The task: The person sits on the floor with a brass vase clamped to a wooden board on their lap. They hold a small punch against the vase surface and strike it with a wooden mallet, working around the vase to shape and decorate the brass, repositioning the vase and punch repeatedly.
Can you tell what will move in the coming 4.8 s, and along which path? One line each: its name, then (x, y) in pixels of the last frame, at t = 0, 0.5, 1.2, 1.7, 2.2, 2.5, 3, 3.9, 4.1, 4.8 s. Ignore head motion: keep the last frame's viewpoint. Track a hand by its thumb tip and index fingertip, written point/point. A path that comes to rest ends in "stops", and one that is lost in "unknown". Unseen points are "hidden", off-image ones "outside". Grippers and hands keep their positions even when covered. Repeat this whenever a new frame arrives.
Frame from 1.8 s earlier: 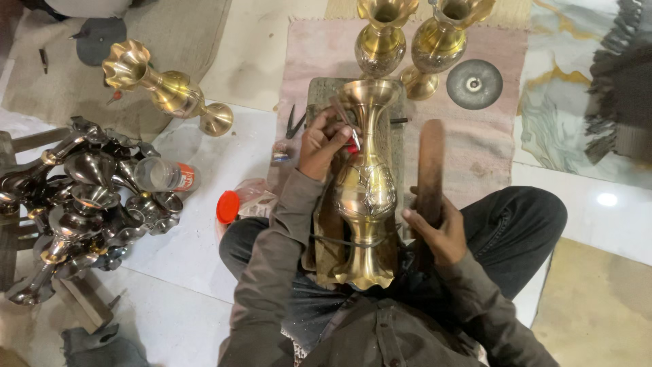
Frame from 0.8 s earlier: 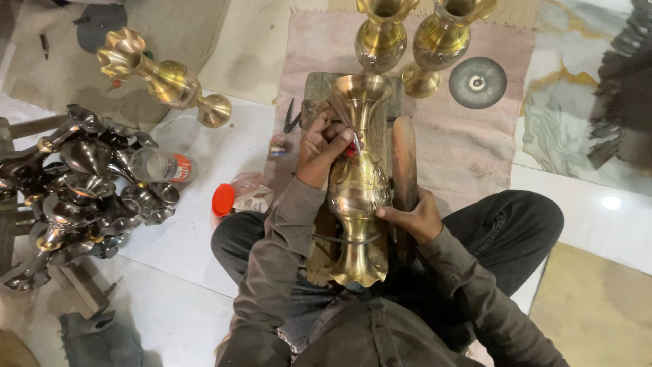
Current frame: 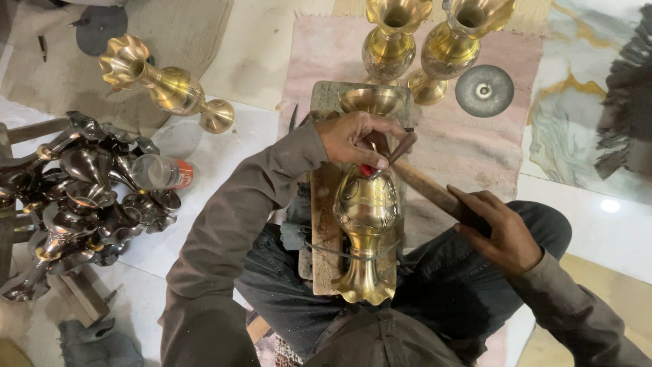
wooden stick mallet: (440, 197) (460, 179) (486, 130) (444, 121) (441, 119) (441, 139) (429, 100) (468, 150) (466, 160) (436, 193)
small metal punch: (398, 153) (400, 153) (396, 147) (382, 137) (371, 135) (362, 141) (364, 141) (398, 149) (399, 157) (405, 154)
left hand: (385, 167)/(405, 138) (390, 168)/(413, 138) (385, 163)/(398, 126) (378, 156)/(377, 119) (370, 153)/(367, 121) (368, 151)/(348, 110) (366, 153)/(351, 119) (389, 164)/(406, 127) (389, 171)/(412, 143) (390, 166)/(417, 136)
right hand: (460, 231)/(452, 187) (484, 211)/(478, 169) (483, 168)/(488, 120) (475, 144)/(467, 99) (487, 142)/(460, 101) (489, 160)/(451, 129) (483, 107)/(453, 67) (490, 178)/(490, 145) (492, 185)/(499, 154) (458, 218)/(453, 180)

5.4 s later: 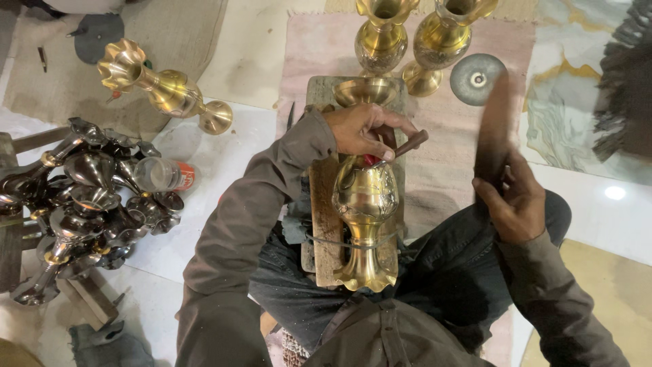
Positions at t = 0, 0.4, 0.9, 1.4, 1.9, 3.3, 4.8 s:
wooden stick mallet: (493, 141) (518, 137) (440, 175) (448, 168) (483, 115) (436, 131) (448, 166)
small metal punch: (405, 148) (405, 148) (381, 134) (391, 136) (390, 136) (368, 149) (395, 139)
left hand: (390, 161)/(416, 133) (391, 161)/(416, 135) (376, 148)/(395, 113) (380, 151)/(401, 116) (380, 152)/(403, 121) (366, 145)/(353, 107) (384, 154)/(403, 119)
right hand: (478, 183)/(496, 141) (485, 182)/(502, 141) (455, 207)/(449, 166) (469, 197)/(457, 158) (491, 157)/(494, 108) (492, 134)/(449, 108) (470, 194)/(456, 154)

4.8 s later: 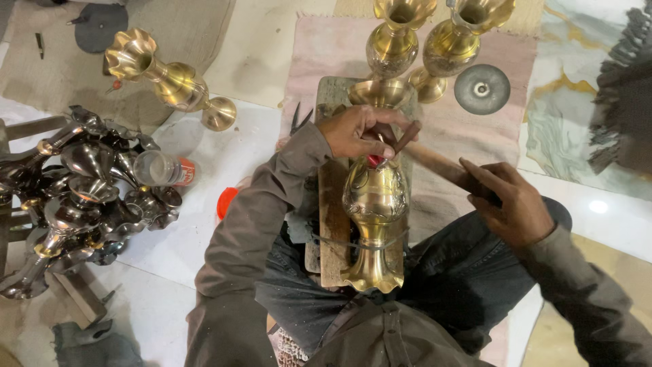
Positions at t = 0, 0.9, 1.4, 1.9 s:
wooden stick mallet: (452, 171) (474, 148) (468, 157) (440, 207)
small metal punch: (401, 143) (406, 148) (399, 143) (282, 142)
left hand: (390, 157)/(410, 123) (391, 161)/(414, 131) (386, 157)/(406, 125) (280, 148)/(284, 128)
right hand: (473, 200)/(462, 160) (498, 181)/(498, 143) (495, 177)/(488, 140) (443, 204)/(437, 182)

